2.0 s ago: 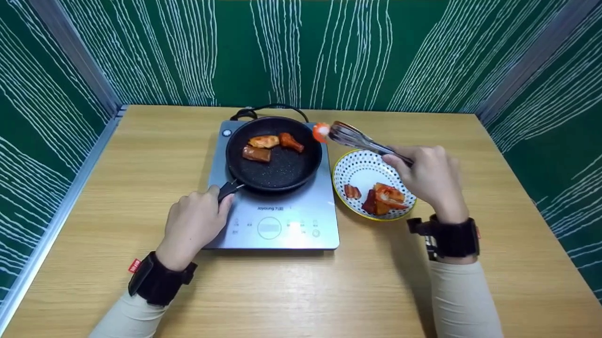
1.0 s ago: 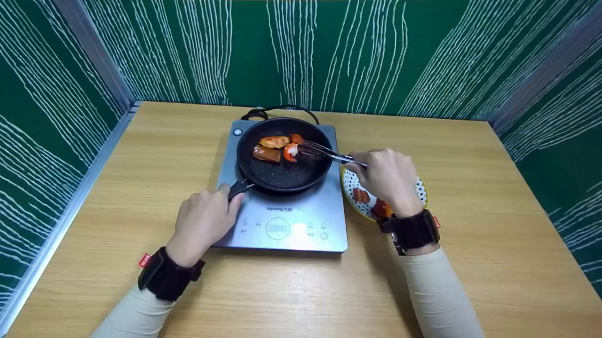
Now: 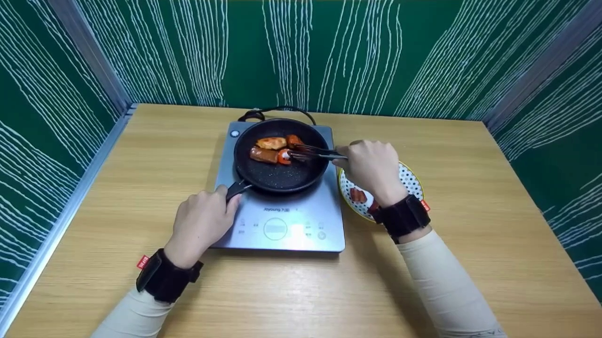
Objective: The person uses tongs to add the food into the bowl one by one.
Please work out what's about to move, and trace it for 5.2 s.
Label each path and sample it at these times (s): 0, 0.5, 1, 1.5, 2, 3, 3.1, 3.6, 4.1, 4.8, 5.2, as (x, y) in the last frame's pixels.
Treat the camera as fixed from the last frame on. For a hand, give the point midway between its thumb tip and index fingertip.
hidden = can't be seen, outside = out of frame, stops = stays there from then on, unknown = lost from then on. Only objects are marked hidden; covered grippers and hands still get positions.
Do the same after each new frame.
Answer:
metal tongs: (322, 154) (330, 153) (376, 157) (419, 184) (446, 194) (435, 199) (436, 197) (430, 195) (431, 191) (425, 183) (424, 187)
golden chicken wing: (392, 192) (392, 192) (392, 192) (392, 192) (392, 192) (392, 192) (392, 192) (385, 184) (390, 179) stops
right hand: (348, 156) (358, 156) (403, 162) (446, 189) (473, 202) (461, 206) (462, 204) (456, 202) (462, 199) (451, 192) (451, 195)

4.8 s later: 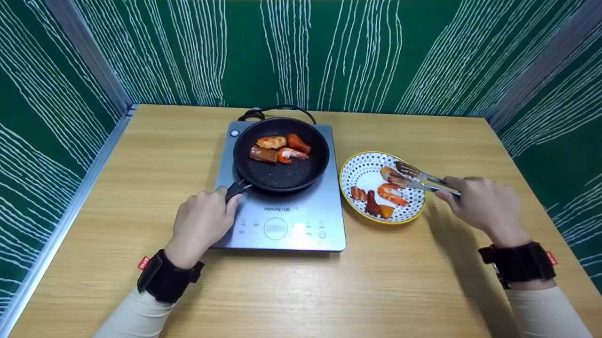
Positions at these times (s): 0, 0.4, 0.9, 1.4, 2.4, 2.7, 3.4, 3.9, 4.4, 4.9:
metal tongs: (426, 181) (425, 185) (425, 182) (415, 168) (310, 162) (292, 168) (290, 165) (297, 169) (319, 163) (389, 170)
golden chicken wing: (392, 176) (390, 173) (389, 172) (376, 155) (273, 160) (258, 166) (259, 163) (262, 167) stops
right hand: (453, 190) (453, 193) (454, 191) (443, 175) (343, 164) (323, 167) (317, 165) (318, 167) (348, 166) (415, 172)

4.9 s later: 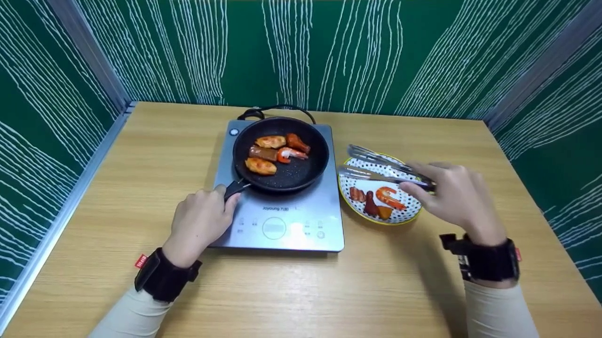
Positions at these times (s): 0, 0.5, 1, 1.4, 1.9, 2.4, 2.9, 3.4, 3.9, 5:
metal tongs: (388, 171) (411, 176) (428, 188) (430, 199) (423, 192) (423, 190) (423, 183) (412, 165) (372, 167) (316, 164)
orange and white shrimp: (388, 197) (388, 197) (388, 197) (386, 195) (385, 186) (384, 180) (385, 171) (372, 148) (330, 148) (284, 168)
right hand: (414, 174) (437, 180) (453, 192) (455, 207) (450, 199) (448, 195) (450, 189) (442, 172) (405, 173) (345, 161)

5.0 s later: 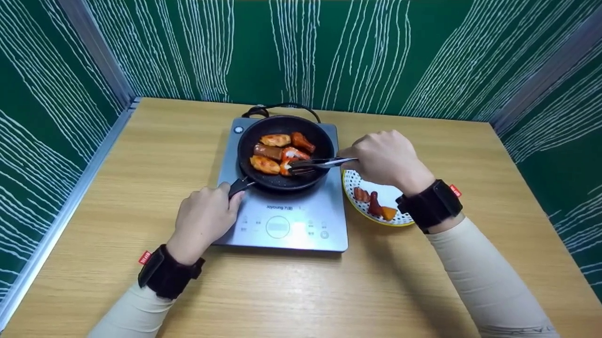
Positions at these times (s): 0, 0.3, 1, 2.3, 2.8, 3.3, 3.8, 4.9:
metal tongs: (322, 163) (324, 163) (343, 153) (402, 190) (394, 191) (395, 182) (395, 183) (398, 178)
small striped pork belly piece: (361, 194) (361, 194) (361, 194) (361, 194) (361, 194) (365, 181) (365, 180) (366, 170)
right hand: (351, 161) (354, 160) (376, 152) (429, 193) (421, 193) (422, 187) (423, 188) (425, 183)

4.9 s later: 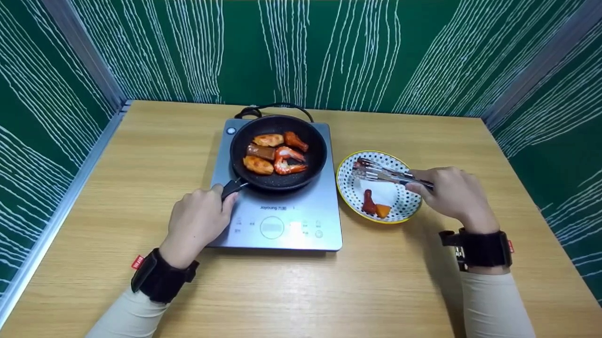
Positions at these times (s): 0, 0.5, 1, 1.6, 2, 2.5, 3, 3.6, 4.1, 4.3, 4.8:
metal tongs: (391, 175) (376, 163) (318, 165) (294, 171) (294, 170) (323, 153) (383, 173) (415, 195) (420, 203) stops
small striped pork belly piece: (359, 168) (340, 156) (281, 165) (265, 175) stops
right hand: (418, 180) (406, 169) (349, 167) (322, 169) (321, 167) (352, 156) (413, 174) (443, 200) (448, 208) stops

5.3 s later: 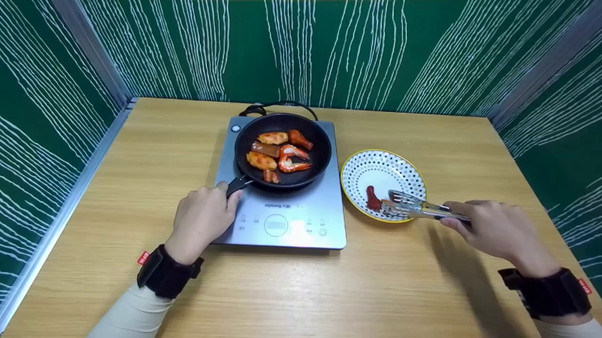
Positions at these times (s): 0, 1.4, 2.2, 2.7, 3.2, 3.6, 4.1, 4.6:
metal tongs: (424, 207) (423, 204) (417, 181) (354, 155) (336, 142) (330, 145) (324, 151) (329, 139)
yellow-orange food chunk: (388, 206) (387, 199) (377, 173) (317, 151) (309, 144) (313, 151) (309, 159) (310, 158)
right hand: (454, 214) (452, 209) (446, 188) (387, 158) (369, 144) (369, 147) (363, 149) (365, 141)

